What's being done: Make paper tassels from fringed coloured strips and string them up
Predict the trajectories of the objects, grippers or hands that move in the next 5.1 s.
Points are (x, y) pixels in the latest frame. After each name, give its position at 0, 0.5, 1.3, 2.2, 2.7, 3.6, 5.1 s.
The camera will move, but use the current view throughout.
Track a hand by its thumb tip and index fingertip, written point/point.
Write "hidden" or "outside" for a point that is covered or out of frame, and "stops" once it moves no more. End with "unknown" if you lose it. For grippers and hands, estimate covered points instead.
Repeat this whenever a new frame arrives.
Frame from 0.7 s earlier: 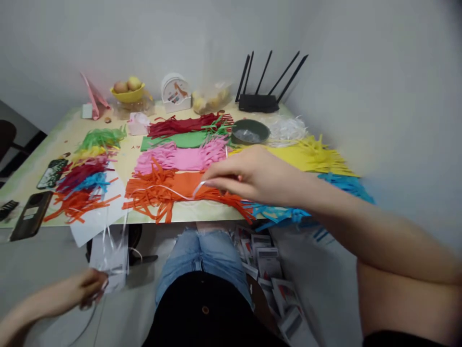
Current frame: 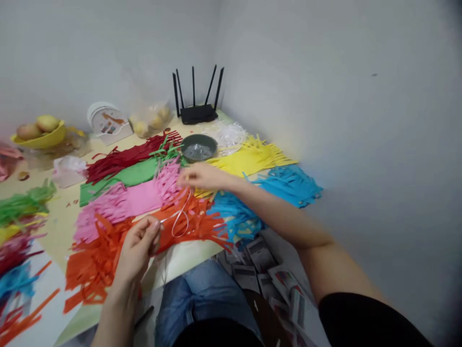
white ribbon string: (179, 220) (188, 194) (184, 196) (150, 284) (149, 302) (155, 297) (128, 294)
thin red threading needle: hidden hidden hidden (145, 251) (145, 272) (151, 273) (133, 248)
left hand: (161, 221)/(158, 231) (163, 192)/(164, 206) (162, 195)/(162, 207) (148, 263)/(153, 267) (149, 284)/(153, 296) (154, 286)/(154, 298) outside
right hand: (181, 183)/(182, 187) (207, 156)/(202, 153) (199, 150)/(198, 150) (155, 261)/(144, 248) (147, 267)/(152, 263) (154, 262)/(157, 264) (126, 261)/(139, 255)

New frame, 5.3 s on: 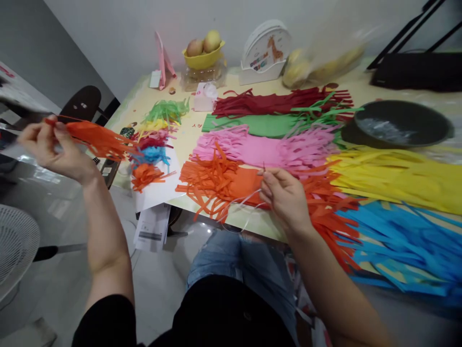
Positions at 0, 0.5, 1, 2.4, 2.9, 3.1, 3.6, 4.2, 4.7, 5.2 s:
white ribbon string: (247, 202) (242, 189) (252, 185) (254, 197) (253, 197) (253, 197) (252, 195) (260, 191) (262, 192) (273, 196)
thin red threading needle: (263, 170) (239, 149) (247, 149) (252, 162) (253, 160) (253, 159) (255, 166) (327, 134) (294, 142) (263, 146)
orange paper tassel: (97, 140) (251, 163) (272, 158) (279, 171) (273, 170) (274, 169) (257, 187) (258, 191) stops
blue paper tassel: (153, 155) (153, 155) (153, 155) (153, 155) (153, 155) (153, 155) (153, 155) (162, 159) (133, 111) (247, 157)
left hand: (64, 120)/(70, 124) (228, 144)/(220, 142) (238, 143)/(230, 148) (234, 157)/(236, 156) (237, 157)/(236, 148) (239, 157)/(237, 152) (252, 173)/(254, 174) (173, 148)/(165, 154) (122, 88)/(120, 95) (258, 147)/(249, 140)
right hand: (263, 173)/(260, 176) (242, 151)/(237, 154) (250, 154)/(245, 159) (257, 168)/(253, 174) (256, 166)/(253, 172) (256, 165)/(253, 171) (253, 165)/(250, 167) (326, 136)/(324, 144) (297, 144)/(292, 148) (267, 151)/(265, 158)

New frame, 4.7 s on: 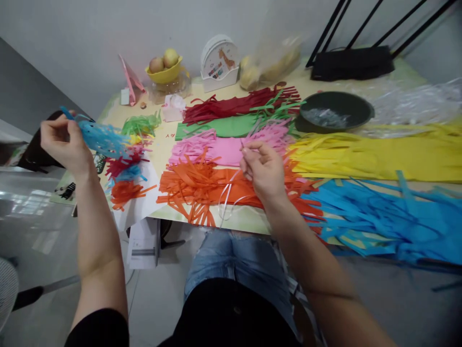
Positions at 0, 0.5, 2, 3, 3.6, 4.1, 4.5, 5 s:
white ribbon string: (227, 195) (233, 198) (228, 198) (236, 206) (235, 207) (233, 204) (231, 205) (230, 189)
thin red threading needle: (243, 147) (216, 155) (239, 143) (218, 158) (218, 159) (218, 159) (246, 145) (285, 127)
blue paper tassel: (100, 137) (211, 164) (194, 173) stops
dark red paper tassel: (123, 164) (123, 164) (135, 145) (207, 179) (208, 180) (212, 184) (215, 189) (209, 172)
left hand: (82, 119)/(82, 126) (212, 156)/(206, 150) (132, 126)/(125, 128) (214, 159)/(206, 152) (215, 159)/(207, 153) (213, 162)/(209, 159) (221, 173)/(219, 174) (152, 135)/(153, 137)
right hand: (243, 149)/(245, 151) (219, 159)/(221, 164) (239, 151)/(243, 152) (224, 165)/(225, 168) (223, 166)/(225, 168) (219, 163)/(222, 164) (217, 167)/(220, 167) (279, 134)/(283, 140)

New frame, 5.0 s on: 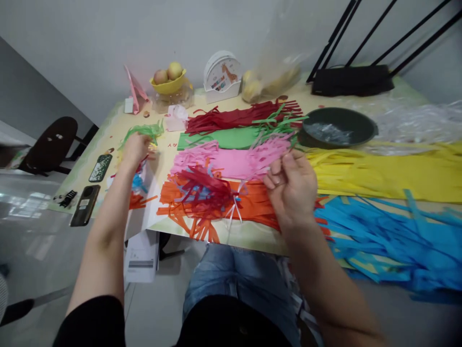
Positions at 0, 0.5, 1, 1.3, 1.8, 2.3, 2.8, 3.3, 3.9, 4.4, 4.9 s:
white ribbon string: (234, 207) (235, 206) (234, 214) (241, 220) (242, 222) (243, 223) (237, 224) (238, 214) (239, 223) (249, 232) (250, 233)
thin red threading needle: (291, 147) (272, 152) (258, 156) (230, 165) (225, 170) (225, 171) (250, 160) (280, 147) (245, 159) (236, 170) (234, 175)
pink paper tassel: hidden (145, 158) (112, 135) (218, 187) (238, 200) (243, 200) (233, 196) (240, 217) stops
yellow paper tassel: (139, 152) (139, 152) (139, 152) (139, 152) (139, 152) (139, 152) (139, 152) (129, 144) (177, 163) (239, 198) (242, 206)
left hand: (154, 146)/(155, 147) (149, 155)/(145, 157) (101, 103)/(84, 117) (210, 162)/(204, 155) (222, 168)/(214, 162) (223, 174)/(220, 172) (227, 189)/(225, 192) (136, 142)/(135, 142) (181, 137)/(177, 125) (238, 176)/(225, 166) (235, 176)/(226, 169)
right hand: (285, 154)/(289, 160) (265, 161)/(271, 163) (254, 165)/(256, 167) (232, 174)/(232, 177) (228, 179)/(230, 184) (227, 174)/(230, 176) (241, 168)/(244, 170) (273, 159)/(275, 161) (248, 169)/(248, 171) (241, 179)/(241, 185) (238, 181)/(237, 185)

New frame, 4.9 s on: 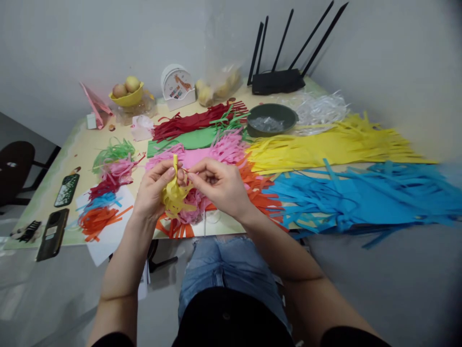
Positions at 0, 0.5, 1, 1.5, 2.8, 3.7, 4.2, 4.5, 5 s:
green paper tassel: (114, 153) (114, 153) (114, 153) (114, 153) (170, 179) (180, 179) (169, 190) (169, 190) hidden
white ribbon string: (205, 218) (206, 218) (205, 217) (202, 210) (205, 221) (204, 208) (204, 199) (203, 200) (202, 227)
thin red threading needle: (185, 172) (186, 172) (187, 171) hidden (182, 166) (241, 138) (286, 117) (244, 134) (168, 183)
yellow paper tassel: (175, 193) (176, 192) (175, 193) (181, 194) (177, 212) stops
orange paper tassel: (98, 221) (98, 221) (98, 221) (98, 221) (98, 221) (98, 221) (103, 221) (99, 223) (146, 204)
left hand: (181, 172)/(178, 168) (182, 171)/(179, 170) (186, 175)/(181, 177) (193, 186)/(192, 189) (173, 170)/(168, 160) (182, 188)/(184, 185) (123, 205)/(126, 206) (106, 214)/(106, 215) (152, 187)/(149, 181)
right hand: (188, 176)/(190, 180) (188, 176)/(190, 180) (185, 174)/(189, 175) (202, 157)/(206, 158) (187, 174)/(188, 176) (222, 146)/(223, 150) (259, 116)/(254, 118) (232, 144)/(236, 146) (173, 189)/(171, 194)

